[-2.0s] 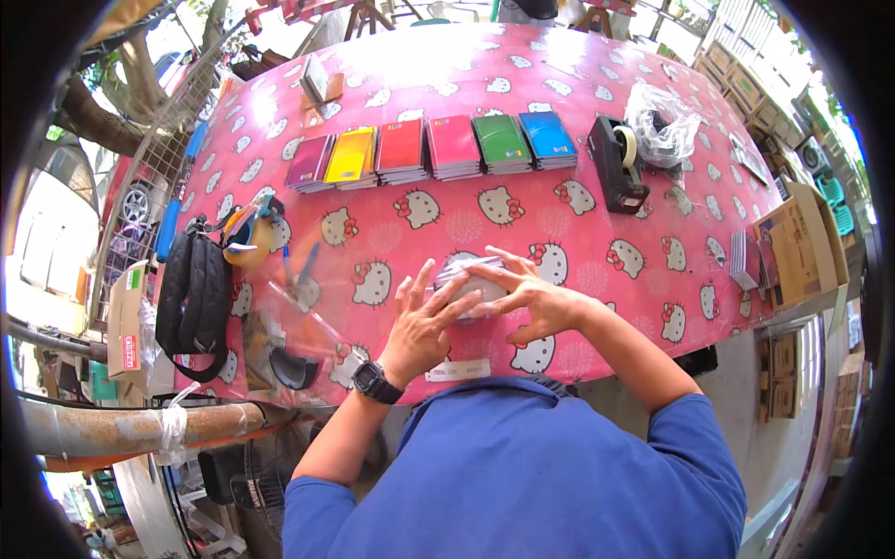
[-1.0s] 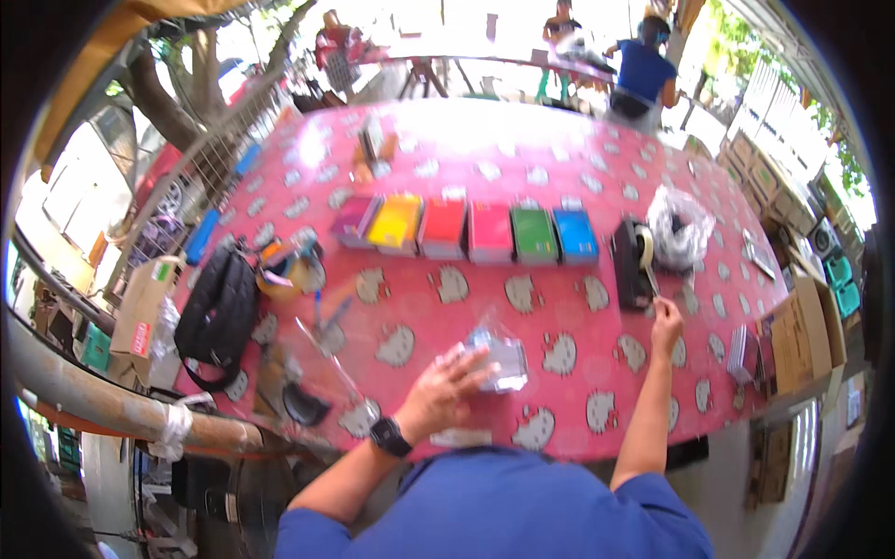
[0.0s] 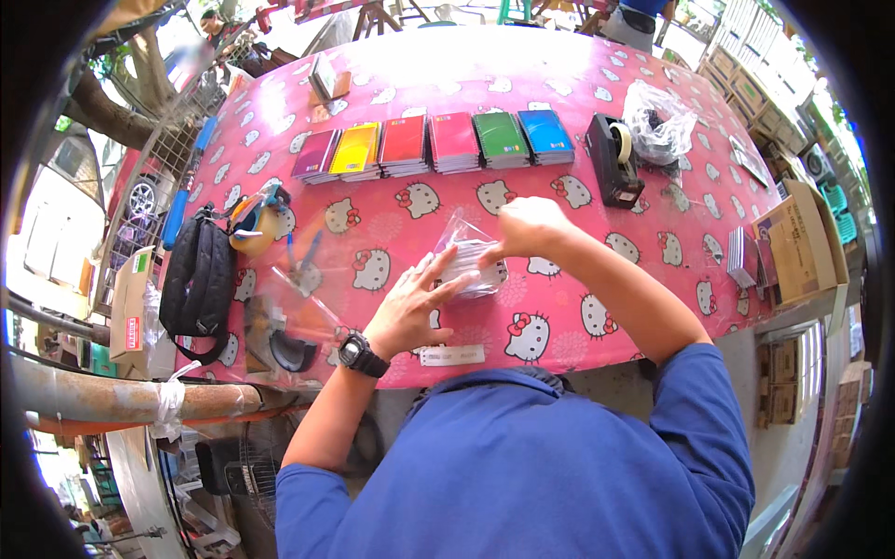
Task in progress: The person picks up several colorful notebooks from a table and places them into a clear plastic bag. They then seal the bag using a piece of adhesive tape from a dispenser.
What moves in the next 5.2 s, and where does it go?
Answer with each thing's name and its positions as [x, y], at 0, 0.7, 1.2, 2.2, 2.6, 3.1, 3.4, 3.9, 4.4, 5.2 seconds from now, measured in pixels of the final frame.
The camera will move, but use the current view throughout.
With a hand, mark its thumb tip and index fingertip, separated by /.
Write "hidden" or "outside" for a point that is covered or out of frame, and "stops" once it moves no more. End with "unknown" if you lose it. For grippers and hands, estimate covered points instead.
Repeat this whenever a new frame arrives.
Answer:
stack of small notebooks in clear plastic bag: [467, 268] [457, 271] [454, 279] [464, 276] [456, 280] [464, 275] [465, 278] [502, 259] [513, 270] [505, 275]
strip of clear tape: hidden hidden hidden [632, 167] [625, 171] [455, 253] hidden hidden hidden hidden
left hand: [447, 336]/[475, 280] [447, 274]/[431, 245] [469, 287]/[447, 256] [498, 318]/[476, 270] [487, 320]/[470, 274] [487, 320]/[474, 266] [494, 319]/[460, 258] [495, 284]/[498, 208] [515, 286]/[457, 208] [460, 319]/[483, 283]
right hand: [486, 269]/[518, 239] [458, 250]/[456, 245] [475, 298]/[464, 273] [632, 164]/[637, 168] [627, 184]/[628, 188] [462, 244]/[473, 244] [451, 260]/[471, 251] [539, 297]/[537, 286] [536, 283]/[532, 227] [542, 324]/[513, 298]

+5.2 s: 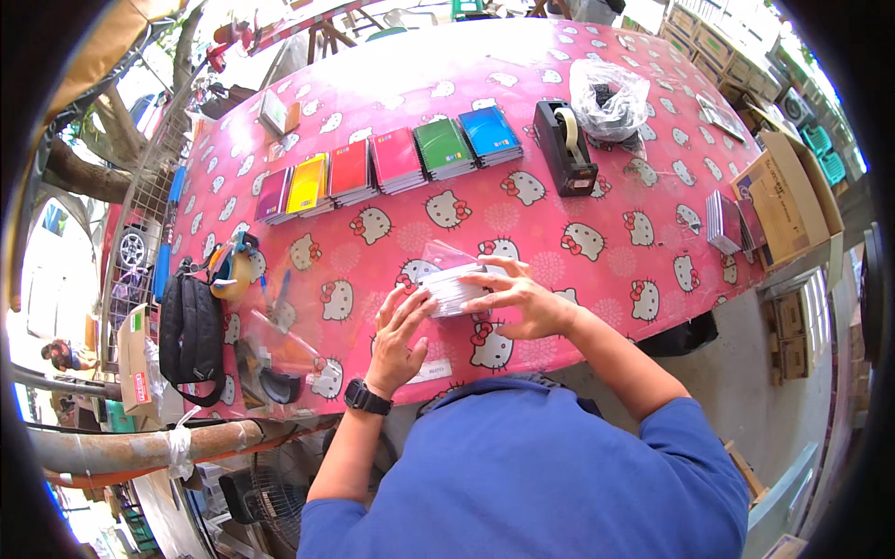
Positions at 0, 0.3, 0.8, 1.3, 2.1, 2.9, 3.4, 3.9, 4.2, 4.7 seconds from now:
strip of clear tape: hidden hidden [586, 153] [476, 254] hidden hidden hidden hidden hidden hidden
strip of clear tape: hidden hidden hidden hidden hidden hidden hidden [588, 152] [581, 150] [482, 257]
left hand: [421, 338]/[434, 302] [440, 340]/[464, 303] [447, 345]/[467, 307] [445, 345]/[468, 306] [445, 261]/[439, 243] [454, 312]/[453, 294] [442, 299]/[421, 268] [482, 340]/[464, 298] stops
right hand: [502, 331]/[465, 312] [497, 343]/[462, 324] [580, 152]/[586, 159] [486, 246]/[493, 255] [466, 250]/[463, 235] [466, 311]/[464, 299] [452, 289]/[461, 275] [583, 154]/[588, 155] [581, 161]/[585, 161] [480, 244]/[488, 249]

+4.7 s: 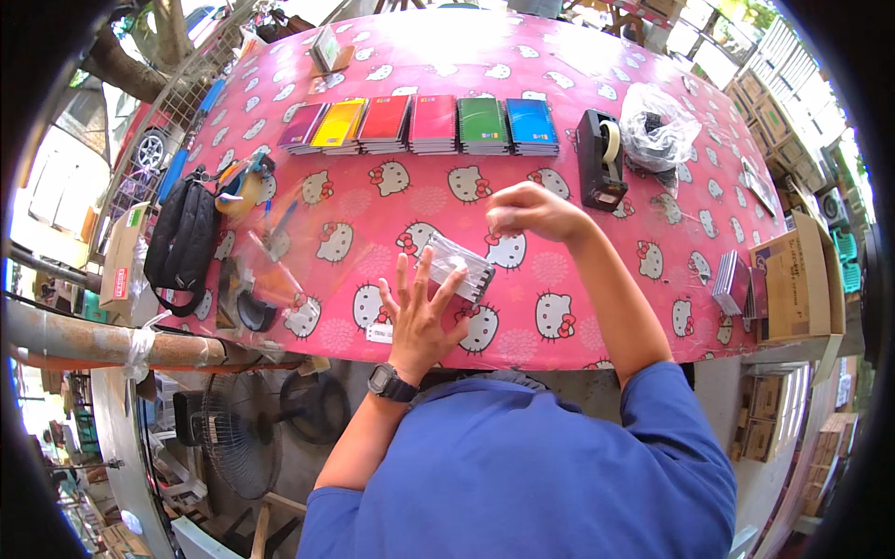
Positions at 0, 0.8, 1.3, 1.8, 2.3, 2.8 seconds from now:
stack of small notebooks in clear plastic bag: [456, 270] [459, 276] [525, 262] [740, 276] [747, 285] [734, 283]
left hand: [464, 321]/[465, 271] [466, 319]/[480, 257] [548, 250]/[509, 201] [524, 271]/[519, 242] [484, 255]/[480, 232] [483, 255]/[475, 230]
right hand: [493, 221]/[499, 230] [458, 260]/[477, 262] [517, 307]/[574, 251] [721, 276]/[756, 267] [731, 301]/[757, 284] [754, 292]/[765, 279]

